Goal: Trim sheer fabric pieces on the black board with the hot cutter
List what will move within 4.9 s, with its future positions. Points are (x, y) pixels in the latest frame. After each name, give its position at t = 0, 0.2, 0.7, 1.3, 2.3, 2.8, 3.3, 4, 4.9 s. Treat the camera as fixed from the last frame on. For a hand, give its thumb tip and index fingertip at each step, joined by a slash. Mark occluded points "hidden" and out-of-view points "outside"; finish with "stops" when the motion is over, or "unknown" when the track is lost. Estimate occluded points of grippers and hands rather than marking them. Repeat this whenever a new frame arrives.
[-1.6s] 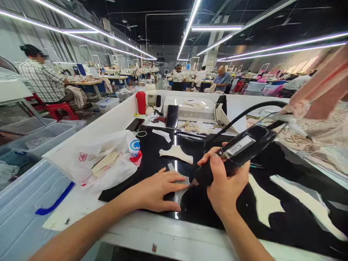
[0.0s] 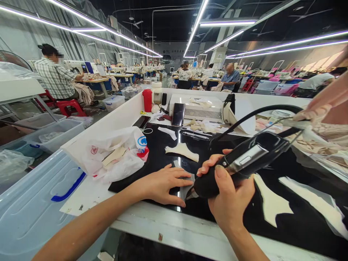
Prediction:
black hot cutter: (240, 162) (241, 162) (251, 160) (263, 152) (248, 157) (252, 154) (253, 153) (252, 158) (246, 166)
sheer fabric piece: (186, 187) (185, 187) (190, 181) (192, 187) (191, 189) (193, 187) (194, 187) (193, 188) (190, 193)
left hand: (186, 210)/(197, 188) (185, 209)/(197, 188) (183, 199)/(191, 184) (189, 196)/(194, 197) (186, 200)/(195, 193) (187, 200)/(196, 195) (187, 209)/(199, 199) (187, 211)/(199, 199) (187, 214)/(195, 203)
right hand: (213, 163)/(225, 153) (214, 163)/(226, 154) (226, 157)/(238, 152) (238, 148)/(253, 145) (220, 158)/(233, 152) (224, 155)/(238, 147) (225, 154)/(238, 147) (222, 157)/(234, 150) (213, 167)/(225, 157)

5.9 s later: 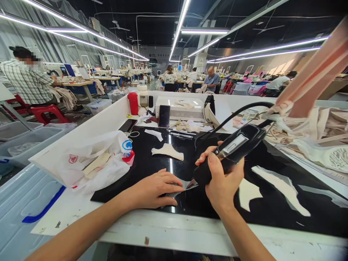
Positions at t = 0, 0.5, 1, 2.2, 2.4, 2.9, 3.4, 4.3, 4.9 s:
black hot cutter: (231, 150) (237, 150) (246, 149) (249, 141) (253, 144) (276, 142) stops
sheer fabric piece: (183, 186) (184, 185) (184, 185) (176, 187) (177, 186) (172, 180) (171, 164) (168, 151) hidden
left hand: (178, 208)/(188, 195) (178, 208)/(187, 195) (178, 205)/(187, 194) (171, 183)/(173, 182) (172, 182)/(173, 181) (171, 178)/(174, 171) (169, 164)/(168, 152) (164, 150)/(165, 140) (166, 147)/(167, 140)
right hand: (207, 151)/(220, 146) (214, 150)/(228, 145) (223, 148)/(235, 144) (232, 148)/(249, 137) (244, 156)/(276, 145) (177, 174)/(179, 179) (175, 160)/(179, 165) (173, 150)/(173, 151) (176, 174)/(175, 177)

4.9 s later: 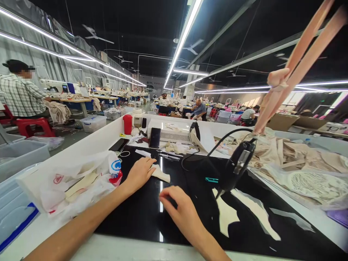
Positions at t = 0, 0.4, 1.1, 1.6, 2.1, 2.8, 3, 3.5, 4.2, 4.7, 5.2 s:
sheer fabric piece: hidden hidden (227, 212) (228, 214) (244, 185) (244, 248) (226, 254) (195, 241) (182, 238) outside (170, 222)
left hand: (155, 168)/(157, 162) (188, 211)/(192, 207) (213, 231)/(212, 222) (219, 241)/(220, 227) (220, 242)/(220, 229) (204, 204)/(214, 223) (215, 222)/(215, 233) (191, 227)/(184, 225) (176, 220)/(169, 218) (197, 251)/(185, 242) (174, 211)/(172, 213)
right hand: (162, 196)/(161, 200) (224, 225)/(221, 221) (226, 220)/(219, 223) (230, 213)/(227, 218) (255, 178)/(248, 181) (263, 226)/(240, 230) (244, 230)/(225, 238) (207, 233)/(199, 224) (195, 244)/(194, 248) unknown

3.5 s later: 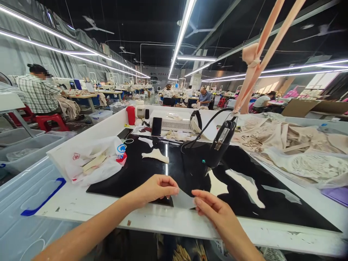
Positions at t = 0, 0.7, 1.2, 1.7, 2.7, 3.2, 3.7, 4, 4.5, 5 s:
sheer fabric piece: (184, 201) (173, 198) (175, 207) (167, 191) (169, 181) stops
long sheer fabric strip: (246, 183) (246, 183) (246, 183) (246, 183) (246, 183) (242, 181) (253, 177) (262, 177) (190, 200) (180, 208)
left hand: (181, 192)/(177, 192) (170, 187)/(165, 187) (180, 200)/(175, 199) (169, 183)/(169, 185) (161, 181)/(164, 182) (160, 180)/(162, 181) (159, 180)/(162, 181) (160, 181)/(161, 181) (185, 207)/(186, 206) (183, 205)/(178, 213)
right hand: (196, 197)/(191, 193) (183, 202)/(184, 207) unknown

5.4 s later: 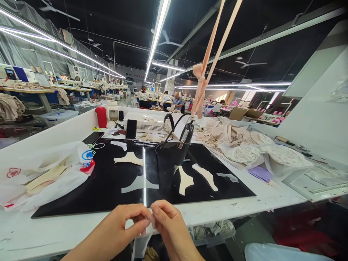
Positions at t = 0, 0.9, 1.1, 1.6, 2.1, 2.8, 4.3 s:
long sheer fabric strip: (147, 228) (148, 206) (148, 205) (143, 205) (141, 206) (140, 201) (147, 208)
left hand: (149, 219)/(148, 232) (136, 206)/(128, 209) (135, 200)/(122, 207) (126, 191)/(117, 210) (124, 198)/(119, 208) (122, 200)/(118, 202) (144, 207)/(144, 205)
right hand: (154, 208)/(150, 210) (165, 200)/(165, 205) (165, 199)/(165, 206) (161, 201)/(167, 219) (159, 206)/(160, 218) (159, 205)/(160, 211) (148, 203)/(148, 211)

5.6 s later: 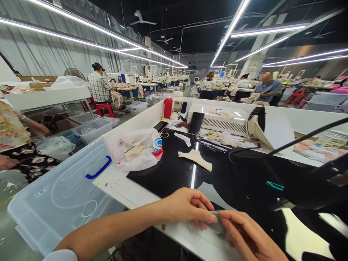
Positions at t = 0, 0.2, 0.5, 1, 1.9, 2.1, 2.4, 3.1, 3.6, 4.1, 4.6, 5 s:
black hot cutter: (321, 183) (321, 183) (321, 183) (321, 183) (321, 183) (321, 183) (321, 183) (321, 183) (321, 183) (321, 183) (337, 173) (307, 154)
sheer fabric piece: (211, 193) (211, 193) (211, 193) (211, 193) (208, 197) (207, 196) (208, 197) (208, 198) (213, 200) (215, 199) (223, 207) (222, 208)
long sheer fabric strip: (216, 220) (214, 216) (212, 210) (209, 205) (208, 191) (208, 191) (208, 191) (208, 192) (212, 192) (214, 193) (220, 203) (219, 204)
left hand: (225, 225)/(212, 213) (222, 216)/(207, 207) (219, 208)/(206, 196) (216, 199)/(210, 199) (204, 186)/(201, 186) (204, 187)/(200, 189) (203, 189)/(201, 189) (203, 190)/(199, 192) (213, 199)/(210, 197) (216, 202)/(209, 197) (220, 213)/(211, 205) (220, 215)/(213, 203)

